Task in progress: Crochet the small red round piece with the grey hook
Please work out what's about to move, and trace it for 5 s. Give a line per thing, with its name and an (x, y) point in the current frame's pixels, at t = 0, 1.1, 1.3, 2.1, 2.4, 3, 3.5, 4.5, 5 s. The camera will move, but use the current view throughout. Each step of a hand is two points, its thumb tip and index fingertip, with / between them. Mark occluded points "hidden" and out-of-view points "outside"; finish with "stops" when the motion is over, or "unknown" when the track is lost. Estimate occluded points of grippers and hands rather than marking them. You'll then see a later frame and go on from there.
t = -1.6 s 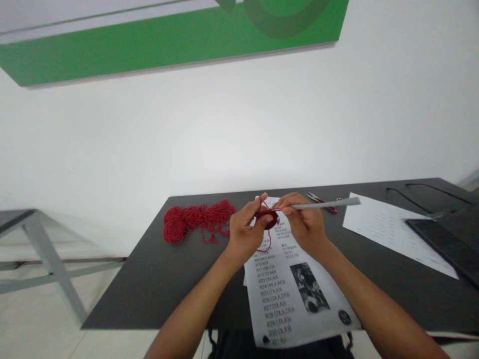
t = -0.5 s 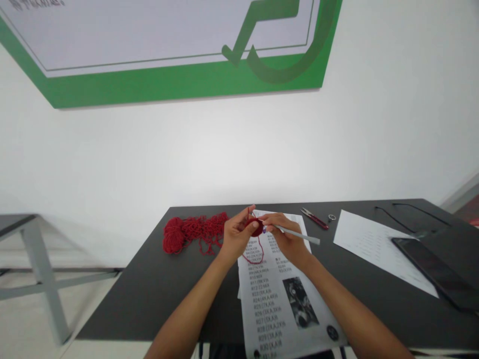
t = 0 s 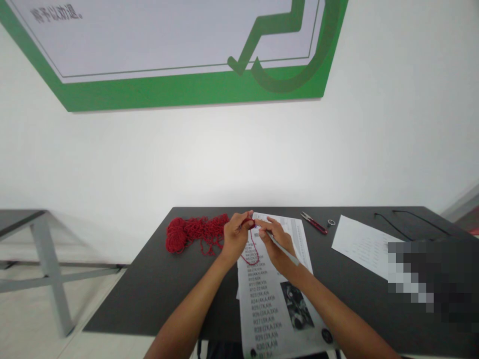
grey crochet hook: (279, 245) (286, 244) (288, 246) (289, 247) (288, 246) (285, 233) (287, 248) (290, 242) (296, 232)
small red round crochet piece: (249, 223) (253, 231) (254, 232) (250, 230) (249, 229) (253, 232) (261, 229) (261, 235) (263, 234)
left hand: (251, 220)/(253, 213) (258, 228)/(256, 218) (256, 229)/(257, 218) (247, 226)/(253, 219) (250, 229)/(252, 220) (253, 229)/(257, 223) (262, 231)/(264, 217) (262, 230)/(257, 214) (265, 231)/(260, 217)
right hand: (260, 231)/(256, 222) (262, 234)/(261, 236) (264, 235)/(262, 237) (266, 239)/(263, 241) (266, 236)/(264, 238) (275, 225)/(271, 231) (264, 230)/(262, 231) (266, 232)/(270, 230) (270, 226)/(272, 225)

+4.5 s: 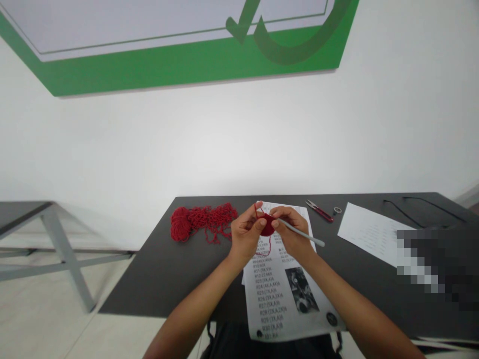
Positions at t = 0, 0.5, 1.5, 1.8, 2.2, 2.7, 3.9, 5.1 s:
grey crochet hook: (297, 231) (303, 221) (311, 222) (305, 236) (282, 242) (288, 238) (295, 238) (297, 237)
small red round crochet piece: (266, 224) (268, 224) (267, 225) (265, 225) (268, 223) (255, 216) (263, 223) (254, 221)
left hand: (268, 219)/(261, 203) (271, 220)/(265, 206) (270, 221)/(267, 206) (268, 221)/(269, 211) (268, 218)/(268, 207) (256, 210)/(258, 201) (266, 217)/(266, 208) (249, 216)/(257, 209)
right hand: (271, 221)/(275, 219) (276, 215)/(277, 214) (280, 217)/(279, 219) (274, 226)/(271, 224) (271, 228)/(266, 221) (264, 223)/(262, 223) (271, 222)/(265, 219) (275, 227)/(271, 228)

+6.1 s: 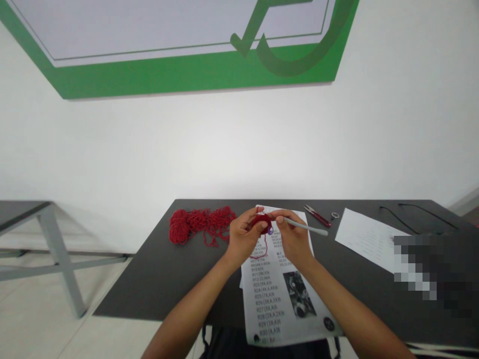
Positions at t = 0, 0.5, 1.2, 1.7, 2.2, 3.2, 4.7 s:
grey crochet hook: (298, 224) (304, 226) (296, 239) (294, 242) (285, 244) (281, 249) (289, 230)
left hand: (268, 222)/(264, 210) (269, 223)/(265, 211) (268, 224)/(267, 213) (265, 218)/(265, 209) (255, 212)/(256, 205) (266, 220)/(265, 209) (249, 217)/(256, 211)
right hand: (276, 217)/(272, 216) (279, 220)/(275, 221) (273, 225)/(267, 224) (271, 228)/(265, 221) (265, 228)/(260, 228) (265, 222)/(265, 217) (281, 221)/(276, 229)

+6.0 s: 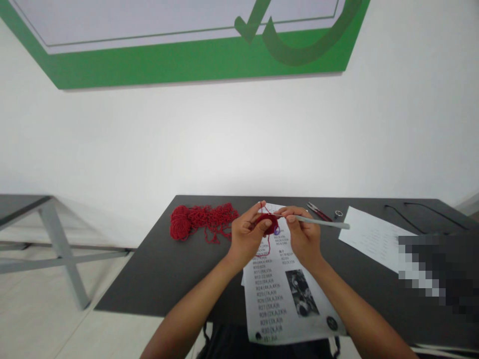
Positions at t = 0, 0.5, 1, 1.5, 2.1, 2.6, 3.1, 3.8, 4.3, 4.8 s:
grey crochet hook: (311, 220) (311, 233) (296, 248) (301, 241) (284, 251) (277, 250) (297, 219) (295, 237) (295, 240) (299, 236)
small red round crochet piece: (267, 223) (267, 223) (265, 222) (264, 220) (257, 217) (255, 214) (260, 219) (266, 222) (262, 226) (257, 225)
left hand: (273, 219)/(265, 203) (270, 222)/(265, 204) (270, 223)/(266, 209) (265, 214)/(263, 203) (257, 211)/(258, 201) (254, 210)/(257, 201) (261, 213)/(259, 201) (268, 219)/(267, 205) (265, 217)/(264, 204) (260, 218)/(260, 201)
right hand: (287, 214)/(283, 216) (282, 222)/(277, 222) (272, 230)/(267, 222) (273, 227)/(267, 221) (266, 229)/(260, 228) (263, 230)/(256, 227) (282, 212)/(277, 217) (272, 222)/(265, 217) (272, 230)/(266, 230) (277, 229)/(268, 231)

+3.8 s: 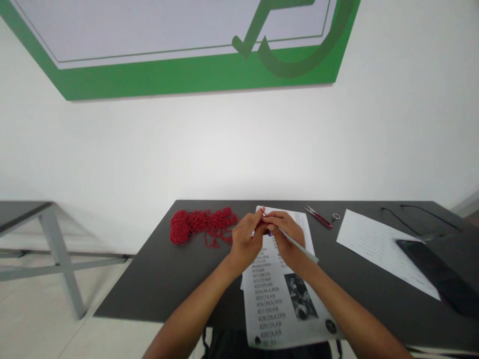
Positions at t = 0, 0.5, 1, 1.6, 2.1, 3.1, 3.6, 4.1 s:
grey crochet hook: (292, 240) (292, 242) (295, 239) (296, 237) (294, 229) (299, 227) (307, 217) (308, 230)
small red round crochet piece: (264, 225) (260, 230) (255, 229) (252, 226) (263, 225) (268, 229) stops
left hand: (266, 223)/(265, 209) (263, 221)/(262, 208) (258, 221)/(258, 205) (250, 216)/(257, 209) (265, 221)/(260, 208) (268, 225)/(264, 208) stops
right hand: (270, 225)/(263, 221) (270, 233)/(264, 233) (274, 232)/(266, 234) (277, 232)/(272, 236) (275, 219)/(270, 219) (276, 221)/(273, 220) (288, 215)/(281, 219) (281, 223)/(276, 224)

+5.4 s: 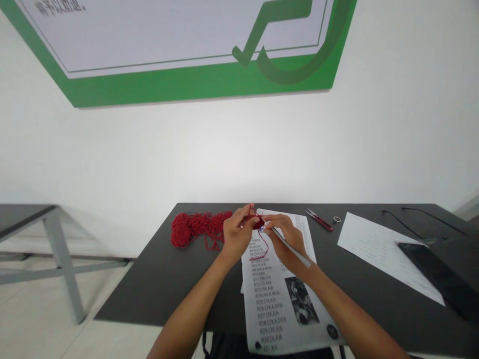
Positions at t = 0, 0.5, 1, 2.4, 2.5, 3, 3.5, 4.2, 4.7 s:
grey crochet hook: (287, 245) (282, 251) hidden (295, 240) (295, 241) (291, 235) (294, 240) (291, 228) (298, 237)
small red round crochet piece: (255, 222) (254, 221) (254, 223) (255, 232) (254, 231) (252, 230) (254, 231) (261, 231) (267, 230)
left hand: (258, 217)/(255, 205) (254, 214)/(252, 204) (254, 215)/(257, 209) (254, 223)/(257, 206) (252, 221)/(256, 207) (249, 219)/(256, 211) (255, 222)/(257, 210) (264, 226)/(263, 210) (268, 225)/(263, 208)

